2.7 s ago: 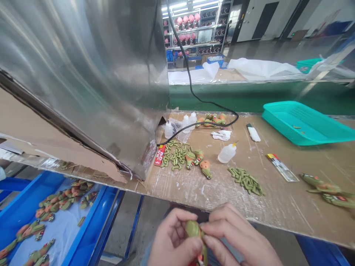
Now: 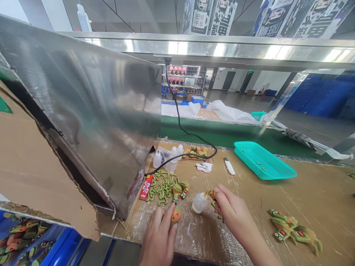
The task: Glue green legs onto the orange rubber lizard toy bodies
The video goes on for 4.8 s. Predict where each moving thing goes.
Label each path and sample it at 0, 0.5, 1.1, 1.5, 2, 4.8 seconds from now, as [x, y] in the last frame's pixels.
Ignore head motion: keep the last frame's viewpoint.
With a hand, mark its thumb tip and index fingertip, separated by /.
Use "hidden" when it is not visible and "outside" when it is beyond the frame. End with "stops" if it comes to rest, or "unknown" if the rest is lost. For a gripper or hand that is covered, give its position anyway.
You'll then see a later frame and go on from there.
clear lighter with red and yellow top: [213, 195] [213, 195] [212, 194] [212, 195] [212, 196] [251, 206]

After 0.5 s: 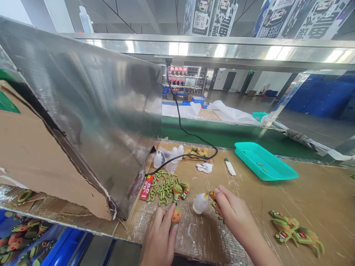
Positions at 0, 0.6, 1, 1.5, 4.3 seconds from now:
clear lighter with red and yellow top: [214, 196] [213, 195] [213, 196] [213, 197] [252, 207]

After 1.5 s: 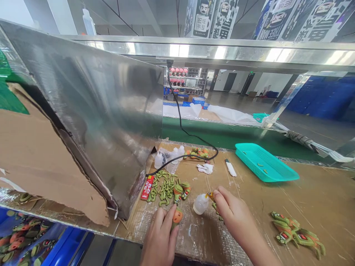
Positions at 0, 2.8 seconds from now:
clear lighter with red and yellow top: [214, 197] [253, 209]

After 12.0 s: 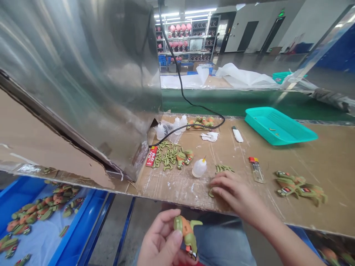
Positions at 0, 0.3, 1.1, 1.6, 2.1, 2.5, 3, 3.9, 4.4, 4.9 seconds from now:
orange and green lizard toy: [187, 233] [187, 234] hidden hidden outside [215, 240] [282, 176] [302, 184] stops
orange and green lizard toy: [181, 159] [181, 159] [181, 159] [181, 159] [181, 159] [181, 159] [181, 159] [181, 159] [183, 158] [170, 175]
right hand: [216, 185]/[213, 187] [213, 189]/[209, 195] unknown

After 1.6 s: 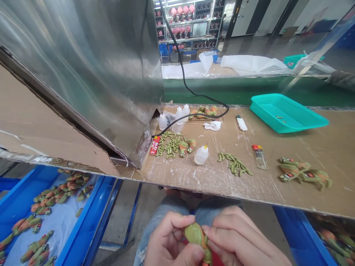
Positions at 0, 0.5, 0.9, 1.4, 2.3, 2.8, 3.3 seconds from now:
orange and green lizard toy: hidden [199, 245] [216, 218] [286, 162] [307, 170] stops
orange and green lizard toy: [183, 148] [183, 148] [183, 148] [183, 148] [183, 148] [185, 147] [173, 162]

